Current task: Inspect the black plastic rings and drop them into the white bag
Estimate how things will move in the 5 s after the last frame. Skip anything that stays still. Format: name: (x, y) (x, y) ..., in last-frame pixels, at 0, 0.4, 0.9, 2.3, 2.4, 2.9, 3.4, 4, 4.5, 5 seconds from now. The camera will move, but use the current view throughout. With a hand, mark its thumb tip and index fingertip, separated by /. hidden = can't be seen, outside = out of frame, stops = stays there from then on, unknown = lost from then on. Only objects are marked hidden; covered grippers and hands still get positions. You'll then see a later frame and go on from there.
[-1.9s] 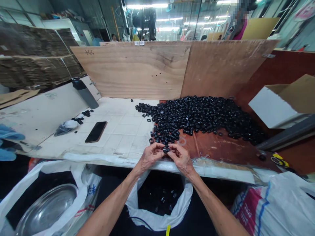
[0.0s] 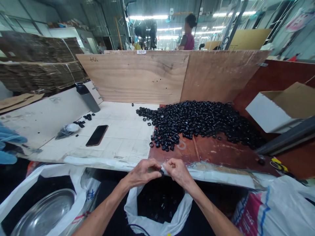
left hand: (159, 168)/(162, 165) (158, 146)/(160, 146) (159, 155)/(160, 151) (163, 156)/(162, 151) stops
right hand: (166, 161)/(167, 166) (167, 151)/(166, 149) (168, 151)/(166, 150) (167, 154)/(167, 150) (167, 154)/(166, 150) (165, 154)/(164, 153) (167, 153)/(165, 149) (166, 155)/(163, 151) (164, 154)/(163, 155) (165, 155)/(164, 154)

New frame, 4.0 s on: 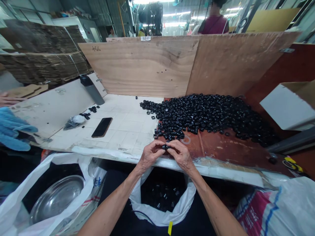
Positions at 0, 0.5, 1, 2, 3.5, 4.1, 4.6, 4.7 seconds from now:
black plastic ring: (165, 147) (165, 147) (166, 148) (165, 148) (163, 158) hidden hidden hidden
left hand: (165, 151)/(164, 146) (166, 151)/(166, 146) (166, 151)/(165, 146) (165, 151)/(165, 146) (162, 162)/(163, 156) (152, 144)/(152, 138) (161, 148)/(162, 144) (162, 149)/(163, 144)
right hand: (169, 149)/(166, 145) (168, 148)/(166, 149) (168, 149)/(167, 148) (168, 149)/(169, 154) (166, 159)/(164, 160) (167, 152)/(165, 147) (168, 145)/(165, 142) (167, 147)/(164, 142)

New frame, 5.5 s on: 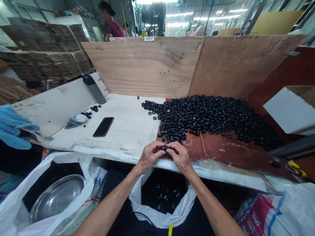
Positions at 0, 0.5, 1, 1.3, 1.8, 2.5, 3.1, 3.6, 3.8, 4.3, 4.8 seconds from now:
black plastic ring: (164, 148) (164, 148) (165, 148) (164, 150) (165, 149) (164, 148) (162, 159) hidden hidden hidden hidden
left hand: (165, 151)/(165, 146) (165, 152)/(165, 147) (165, 152)/(165, 147) (165, 152)/(165, 148) (164, 152)/(164, 148) (164, 152)/(163, 147) (162, 160)/(164, 157) (165, 144)/(169, 135) (166, 145)/(166, 138) (157, 143)/(159, 141) (162, 149)/(163, 147)
right hand: (169, 149)/(166, 147) (168, 149)/(166, 146) (167, 150)/(166, 149) (167, 149)/(168, 156) (166, 150)/(166, 148) (167, 151)/(168, 154) (167, 155)/(168, 158) (172, 145)/(170, 142) (173, 147)/(173, 145) (175, 149)/(175, 149) (174, 150)/(173, 148)

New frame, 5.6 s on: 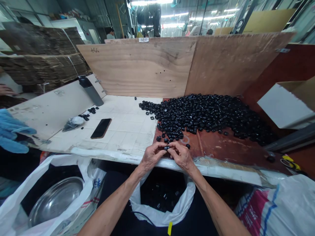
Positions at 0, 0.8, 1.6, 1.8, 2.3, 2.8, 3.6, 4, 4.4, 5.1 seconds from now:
black plastic ring: (166, 148) (167, 148) (166, 149) (166, 149) (164, 154) (162, 162) hidden hidden hidden hidden
black plastic ring: hidden hidden hidden hidden hidden hidden (178, 148) (177, 149) (169, 149) (161, 150)
left hand: (166, 151)/(167, 146) (166, 151)/(167, 147) (166, 151)/(167, 147) (165, 151)/(166, 147) (164, 156)/(165, 152) (159, 167)/(163, 162) (158, 144)/(155, 148) (161, 149)/(162, 146) (158, 149)/(158, 144) (159, 150)/(156, 145)
right hand: (169, 149)/(168, 148) (170, 148)/(168, 148) (170, 149)/(168, 150) (169, 150)/(168, 151) (168, 155)/(165, 155) (165, 162)/(165, 164) (178, 149)/(175, 147) (178, 150)/(174, 147) (171, 149)/(170, 146) (163, 150)/(163, 148)

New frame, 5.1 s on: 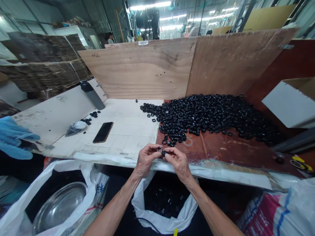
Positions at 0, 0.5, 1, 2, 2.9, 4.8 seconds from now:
black plastic ring: (161, 151) (163, 150) (165, 153) (165, 152) (166, 154) (165, 165)
left hand: (162, 153)/(159, 148) (162, 152)/(162, 146) (165, 156)/(165, 151) (165, 155)/(165, 151) (164, 156)/(165, 152) (165, 170)/(166, 165)
right hand: (166, 154)/(166, 151) (168, 153)/(167, 150) (169, 152)/(166, 149) (168, 155)/(169, 161) (170, 154)/(168, 156) (167, 166)/(165, 170)

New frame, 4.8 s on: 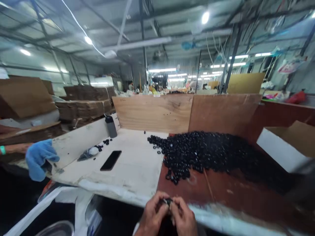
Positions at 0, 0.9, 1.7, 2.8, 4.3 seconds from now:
left hand: (168, 206)/(170, 203) (169, 184)/(174, 177) (164, 182)/(167, 176) (173, 185)/(173, 181) (173, 184)/(173, 181)
right hand: (171, 203)/(168, 209) (179, 185)/(177, 181) (179, 184)/(178, 181) (176, 183)/(175, 182) (177, 181)/(177, 190)

